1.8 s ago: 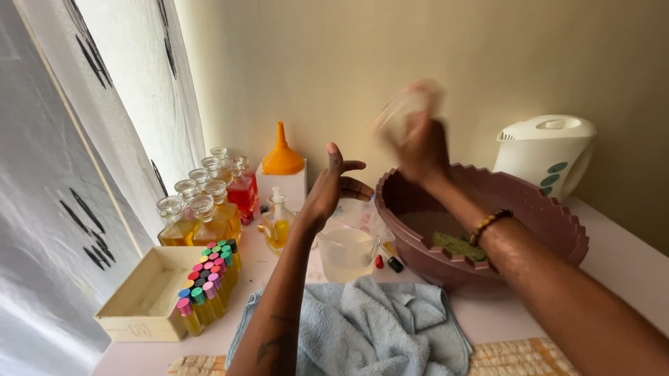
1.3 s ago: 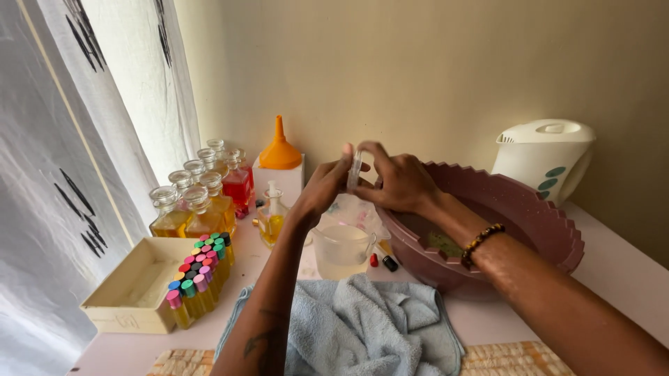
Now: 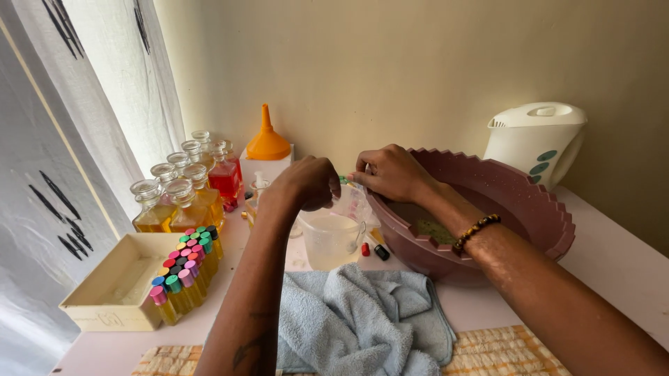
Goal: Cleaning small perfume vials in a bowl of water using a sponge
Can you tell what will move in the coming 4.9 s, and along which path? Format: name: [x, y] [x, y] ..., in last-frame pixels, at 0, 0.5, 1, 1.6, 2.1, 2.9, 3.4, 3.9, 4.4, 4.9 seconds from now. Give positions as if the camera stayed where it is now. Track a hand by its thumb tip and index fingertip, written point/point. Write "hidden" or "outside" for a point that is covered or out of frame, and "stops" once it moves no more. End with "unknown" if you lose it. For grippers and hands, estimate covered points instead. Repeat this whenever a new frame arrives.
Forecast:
small clear glass vial: [333, 195] hidden hidden [341, 186] [343, 169] [344, 164] [400, 52] [367, 116] [352, 134] [343, 181]
left hand: [331, 205]/[339, 197] [342, 227]/[346, 217] [344, 228]/[346, 217] [340, 184]/[346, 178] [352, 161]/[347, 162] [354, 170]/[345, 175] [319, 115]/[345, 152] [310, 123]/[347, 161] [329, 120]/[352, 169] [327, 128]/[346, 179]
right hand: [351, 178]/[359, 175] [351, 183]/[360, 179] [353, 185]/[361, 182] [361, 176]/[348, 154] [351, 190]/[343, 145] [346, 185]/[347, 141] [371, 82]/[392, 56] [366, 133]/[377, 96] [358, 148]/[363, 99] [357, 170]/[372, 125]

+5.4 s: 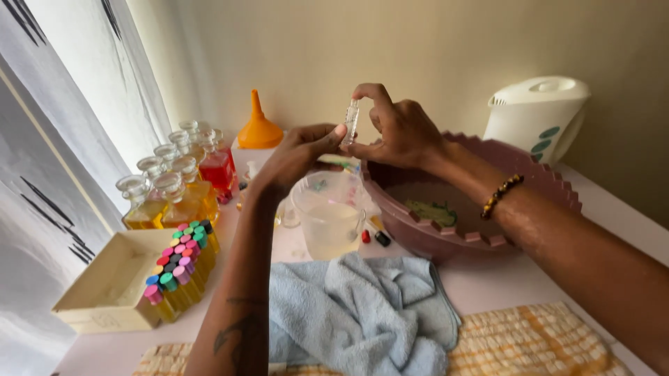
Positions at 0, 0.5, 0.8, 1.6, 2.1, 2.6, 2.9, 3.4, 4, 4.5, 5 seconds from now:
small clear glass vial: [351, 121] [331, 168] [333, 168] hidden hidden [342, 165] [339, 158] [342, 146] [337, 127] stops
left hand: [347, 129]/[353, 142] [334, 158]/[332, 169] [337, 157]/[327, 170] [339, 208]/[343, 200] [346, 207]/[344, 200] [344, 173]/[343, 169] [339, 163]/[342, 158] [348, 152]/[341, 146] [346, 121]/[339, 121] stops
right hand: [347, 153]/[354, 99] [360, 147]/[368, 131] [361, 138]/[380, 136] [377, 130]/[391, 135] [377, 135]/[390, 138] [380, 133]/[390, 136] [377, 136]/[383, 131] [345, 174]/[338, 122] [337, 152]/[338, 99] [350, 151]/[342, 102] [341, 145]/[339, 100]

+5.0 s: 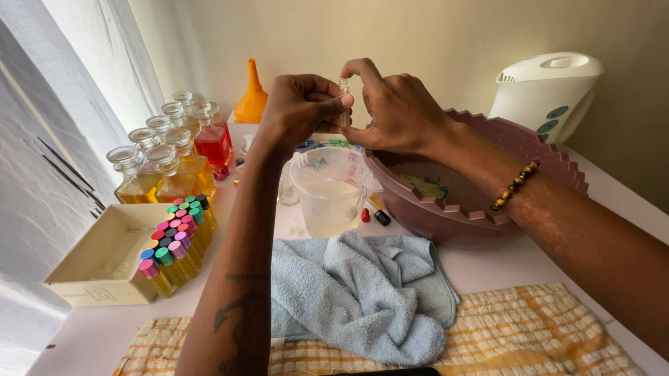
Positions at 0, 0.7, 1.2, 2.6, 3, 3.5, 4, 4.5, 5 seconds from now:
small clear glass vial: [344, 103] [356, 108] outside [339, 98] outside [362, 71] [387, 42] [380, 74] [373, 102]
left hand: [354, 97]/[343, 98] [320, 58]/[337, 98] [319, 62]/[338, 107] [360, 76]/[358, 90] [339, 59]/[348, 85] [317, 55]/[360, 103] [303, 54]/[354, 104] [301, 51]/[354, 100] [296, 54]/[350, 103]
right hand: [347, 124]/[347, 76] [360, 115]/[369, 62] [388, 39]/[438, 28] [342, 120]/[341, 69] [384, 40]/outside [375, 84]/[379, 54] [404, 50]/[411, 17] [395, 30]/[409, 4] [390, 111]/[392, 54]

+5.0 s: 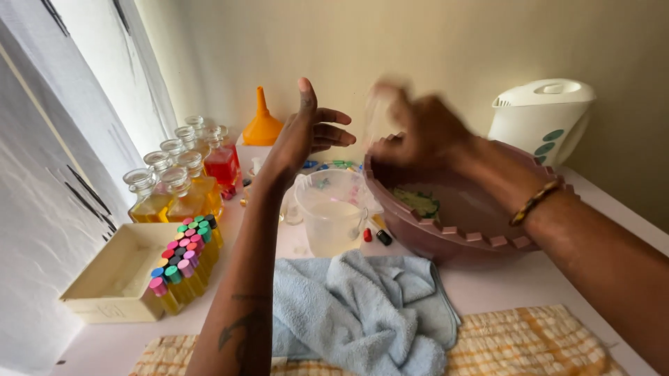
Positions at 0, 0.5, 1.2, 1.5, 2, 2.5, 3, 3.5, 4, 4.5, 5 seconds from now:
small clear glass vial: [373, 117] [404, 29] [367, 84] [335, 108] [332, 115] [322, 151] [330, 159] hidden hidden hidden [346, 171]
left hand: [299, 75]/[350, 119] [302, 73]/[353, 118] [303, 72]/[351, 117] [342, 99]/[352, 109] [341, 119]/[332, 130] [330, 172]/[331, 169] [325, 180]/[337, 177] [332, 190]/[332, 195] [339, 194]/[344, 194] [342, 192]/[342, 197] [346, 176]/[343, 165]
right hand: [389, 125]/[390, 73] [383, 55]/[418, 25] [392, 92]/[401, 41] [340, 124]/[347, 75] [332, 95]/[346, 59] [331, 99]/[346, 91] [323, 111]/[338, 105] [318, 121]/[333, 115] [318, 120]/[332, 114] [318, 120]/[334, 116] [322, 116]/[336, 113]

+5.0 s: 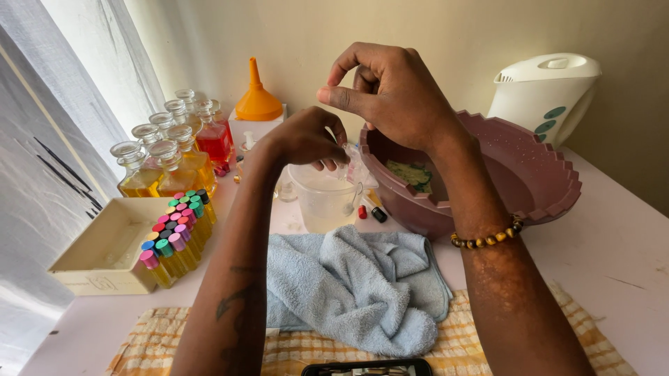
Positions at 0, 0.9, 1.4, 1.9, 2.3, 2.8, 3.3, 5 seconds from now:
small clear glass vial: [344, 156] [334, 125] [327, 106] [325, 103] [327, 105] [366, 31] [335, 103] [349, 50]
left hand: [344, 161]/[342, 150] [341, 121]/[337, 118] [332, 96]/[327, 92] [331, 93]/[323, 87] [332, 98]/[328, 92] [324, 61]/[323, 94] [307, 58]/[329, 109] [337, 66]/[344, 74]
right hand: [320, 96]/[335, 93] [328, 90]/[340, 90] [337, 133]/[333, 65] [325, 141]/[325, 75] [325, 130]/[327, 80] [349, 66]/[375, 20] [344, 113]/[351, 72] [343, 60]/[369, 34]

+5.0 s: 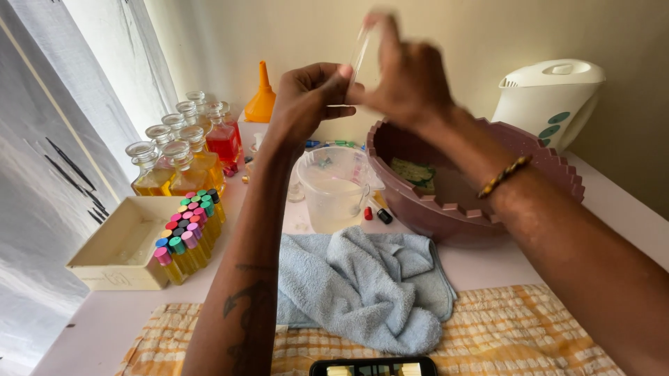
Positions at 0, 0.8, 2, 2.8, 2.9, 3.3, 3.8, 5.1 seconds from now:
small clear glass vial: [360, 54] hidden [353, 79] [342, 150] [343, 152] [345, 161] hidden [348, 155]
left hand: [349, 69]/[355, 77] [333, 76]/[350, 110] [359, 91]/[361, 88] [331, 151]/[313, 140] [330, 152]/[313, 145] [342, 173]/[351, 164] [344, 184]/[360, 184] [347, 155]/[350, 154]
right hand: [354, 64]/[380, 39] [470, 19]/[472, 34] [345, 109]/[357, 55] [364, 29]/[381, 35] [365, 42]/[382, 44] [366, 55]/[383, 56] [357, 65]/[373, 66] [389, 20]/[404, 43]

